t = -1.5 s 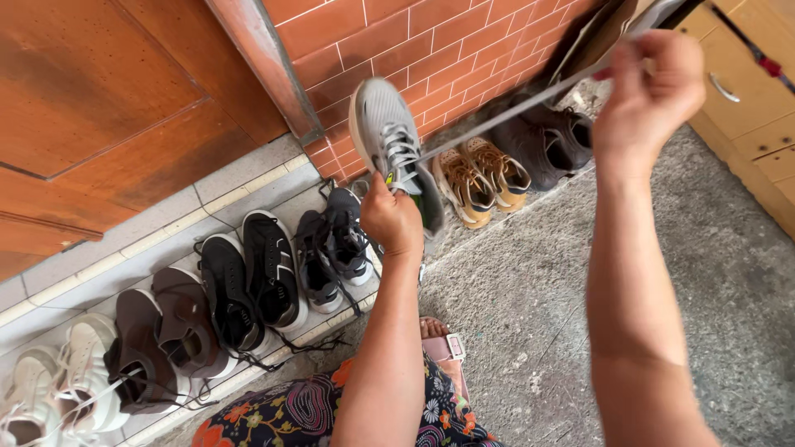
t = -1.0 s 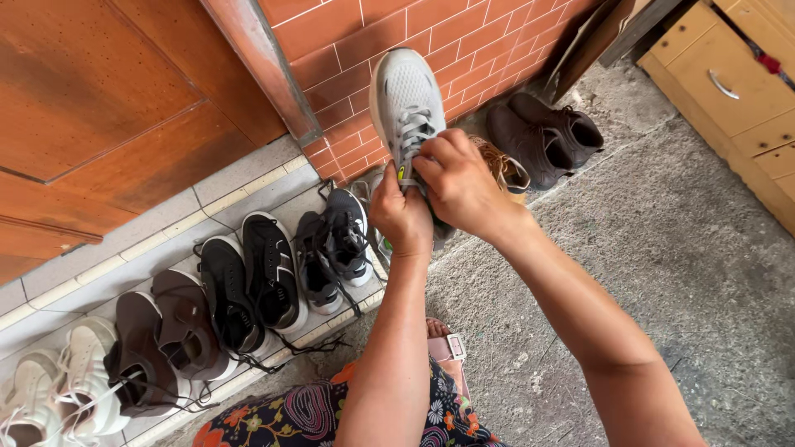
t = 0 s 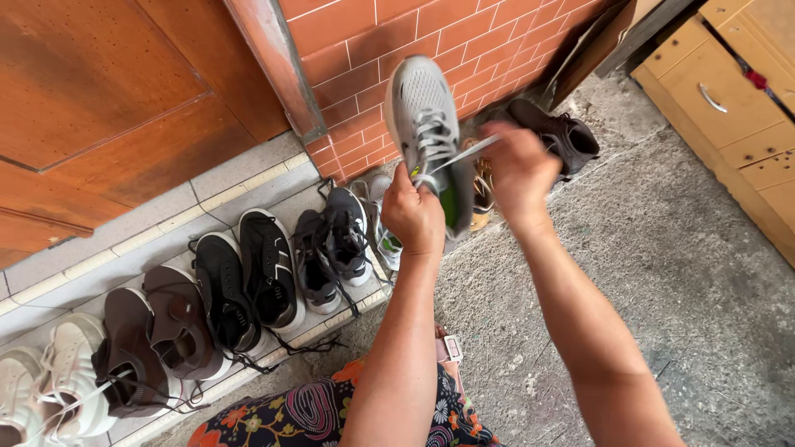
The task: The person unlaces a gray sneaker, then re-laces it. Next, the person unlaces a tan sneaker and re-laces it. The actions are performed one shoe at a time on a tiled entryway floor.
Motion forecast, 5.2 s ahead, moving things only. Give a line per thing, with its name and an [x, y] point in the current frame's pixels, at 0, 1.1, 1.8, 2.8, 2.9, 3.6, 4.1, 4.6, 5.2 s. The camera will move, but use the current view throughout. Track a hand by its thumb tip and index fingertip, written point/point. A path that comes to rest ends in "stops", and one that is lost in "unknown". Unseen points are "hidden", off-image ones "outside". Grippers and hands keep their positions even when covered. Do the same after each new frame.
gray sneaker: [429, 137] [408, 137] [408, 138] [413, 133] [405, 129] [376, 141] [380, 134] [401, 129] [402, 130]
gray shoelace: [445, 149] [425, 152] [411, 139] [425, 141] [428, 138] [465, 144] [388, 143] [411, 140] [425, 139]
left hand: [422, 185]/[404, 160] [408, 176]/[378, 154] [396, 172]/[384, 153] [423, 179]/[382, 151] [414, 182]/[377, 150] [383, 188]/[352, 165] [385, 174]/[364, 157] [396, 178]/[375, 155] [398, 182]/[377, 159]
right hand: [490, 140]/[487, 126] [492, 170]/[493, 134] [447, 170]/[448, 150] [448, 130]/[450, 132] [465, 107]/[470, 116] [539, 79]/[578, 99] [436, 161]/[428, 140] [432, 152]/[430, 142] [458, 126]/[452, 134]

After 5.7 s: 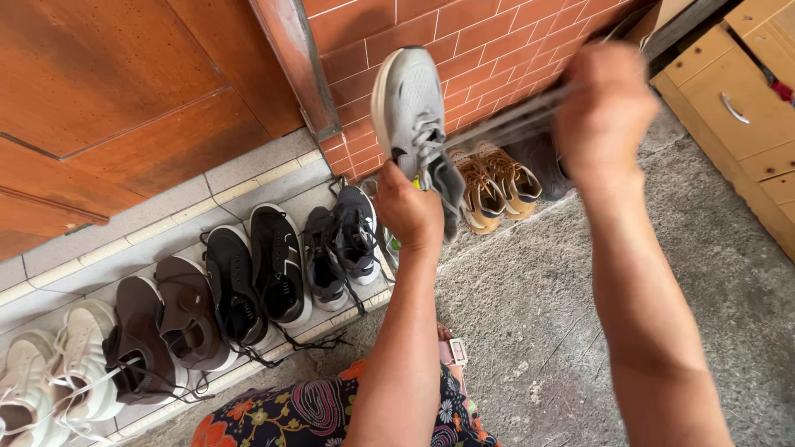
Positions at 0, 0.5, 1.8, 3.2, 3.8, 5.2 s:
gray sneaker: [416, 133] [401, 136] [417, 146] [401, 151] [411, 132] [409, 144]
gray shoelace: [491, 129] [508, 125] [431, 145] [445, 139] [419, 138] [415, 141]
right hand: [595, 62]/[575, 68] [620, 71]/[622, 72] [469, 155]/[470, 147] [548, 74]/[538, 67] [431, 157]/[425, 144] [445, 174]/[439, 165]

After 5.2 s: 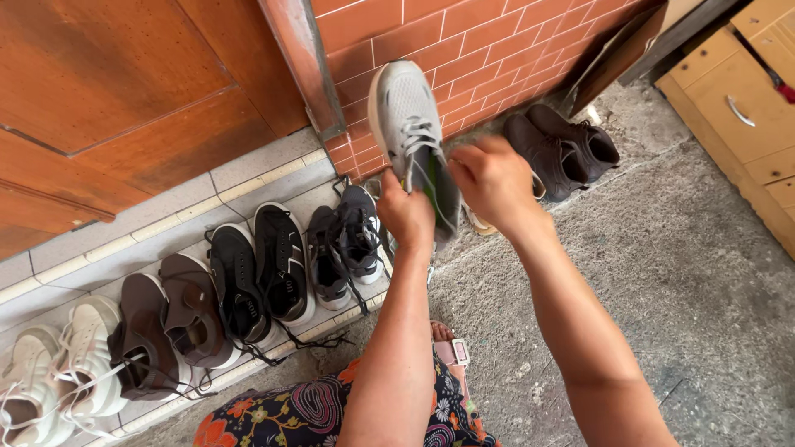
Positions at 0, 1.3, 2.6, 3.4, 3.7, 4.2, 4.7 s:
gray sneaker: [414, 143] [411, 152] [407, 153] [422, 167] [427, 168] [438, 166] [395, 173]
gray shoelace: [420, 140] [453, 137] [407, 146] [430, 142] [448, 127] [533, 137] [505, 139]
left hand: [408, 179]/[401, 172] [399, 190]/[390, 171] [403, 190]/[406, 177] [409, 200]/[407, 198] [410, 200]/[411, 198] [418, 200]/[417, 195] [391, 201]/[388, 196]
right hand: [449, 173]/[443, 164] [517, 91]/[516, 96] [418, 153]/[420, 148] [464, 101]/[461, 84] [493, 69]/[473, 87] [713, 48]/[637, 73] [745, 78]/[637, 108]

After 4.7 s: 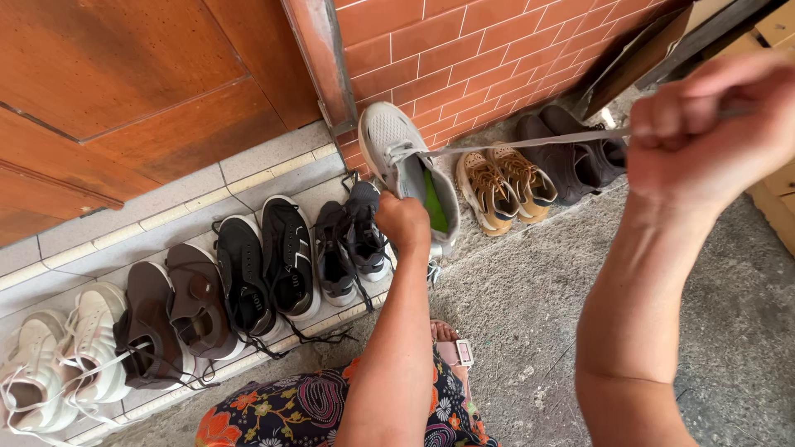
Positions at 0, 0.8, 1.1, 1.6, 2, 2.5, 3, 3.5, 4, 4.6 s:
gray sneaker: [407, 171] [430, 150] [441, 151] [425, 161] [408, 167] [412, 155] [422, 155] [427, 164] [420, 168] [424, 162]
gray shoelace: [528, 143] [442, 143] [451, 142] [513, 134] [528, 118] [421, 148] [424, 144] [436, 152] [444, 149] [478, 141]
left hand: [402, 200]/[399, 194] [422, 191]/[421, 186] [429, 193]/[427, 186] [407, 197]/[406, 192] [395, 200]/[393, 193] [403, 193]/[403, 189] [411, 193]/[411, 185] [413, 199]/[412, 195] [404, 200]/[404, 194] [405, 201]/[406, 193]
right hand: [791, 89]/[671, 116] [452, 143]/[449, 138] [465, 141]/[472, 127] [631, 36]/[606, 78] [622, 49]/[659, 85] [441, 155]/[430, 142] [446, 127]/[442, 119] [442, 158]/[436, 152] [481, 140]/[482, 148] [561, 132]/[545, 144]

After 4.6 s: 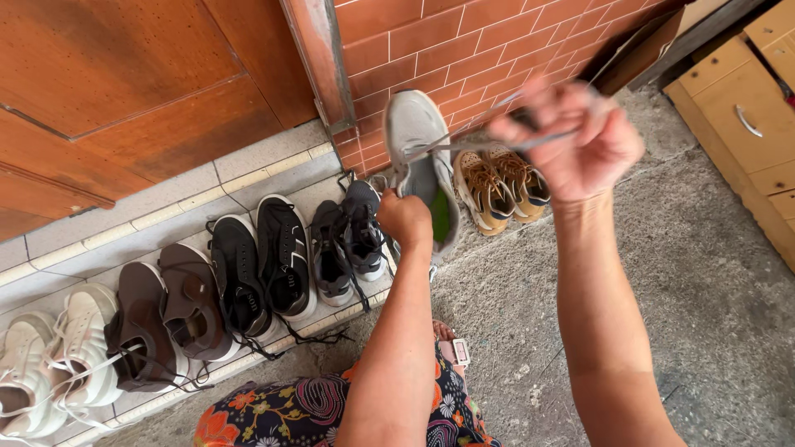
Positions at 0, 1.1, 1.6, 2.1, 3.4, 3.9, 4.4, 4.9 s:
gray sneaker: [421, 161] [413, 156] [420, 160] [402, 174] [409, 172] [396, 185] [445, 196] [448, 202]
gray shoelace: [478, 139] [437, 150] [428, 129] [509, 102] [450, 187] [618, 49] [515, 233] [487, 246]
left hand: [402, 200]/[404, 192] [402, 192]/[401, 189] [408, 197]/[406, 195] [394, 205]/[391, 203] [395, 206]/[393, 202] [388, 207]/[385, 209] [432, 213]/[432, 211] [458, 204]/[434, 202]
right hand: [560, 130]/[545, 142] [454, 149]/[453, 144] [460, 102]/[458, 99] [607, 21]/[583, 10] [425, 160]/[431, 156] outside/[664, 39] [516, 194]/[515, 204] [487, 221]/[485, 224]

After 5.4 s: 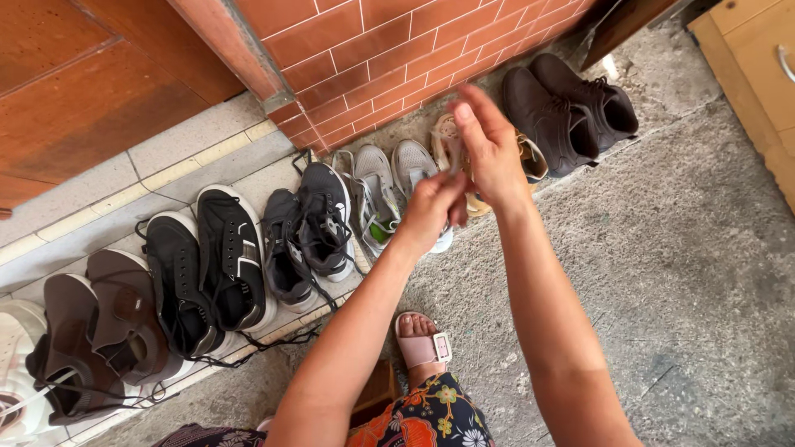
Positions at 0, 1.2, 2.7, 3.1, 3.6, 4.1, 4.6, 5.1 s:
gray shoelace: [455, 168] [433, 235] [433, 235] hidden hidden hidden hidden hidden
tan sneaker: [457, 155] [457, 155] [454, 133] [317, 157] [187, 218] [204, 244] [197, 243] [199, 253]
tan shoelace: [462, 159] [462, 159] [457, 133] [313, 154] [154, 245] [188, 243] [190, 236] [182, 251]
left hand: [462, 178]/[473, 192] [405, 193]/[391, 199] [433, 205]/[406, 170] [318, 202]/[311, 189] [201, 272]/[189, 263] [204, 288]/[204, 284] [202, 299]/[195, 292] [199, 305]/[193, 297]
right hand: [465, 121]/[457, 114] [463, 201]/[474, 193] [476, 160]/[477, 143] [337, 179]/[337, 170] [192, 208]/[168, 180] [194, 260]/[189, 253] [239, 254]/[232, 204] [197, 250]/[177, 220]

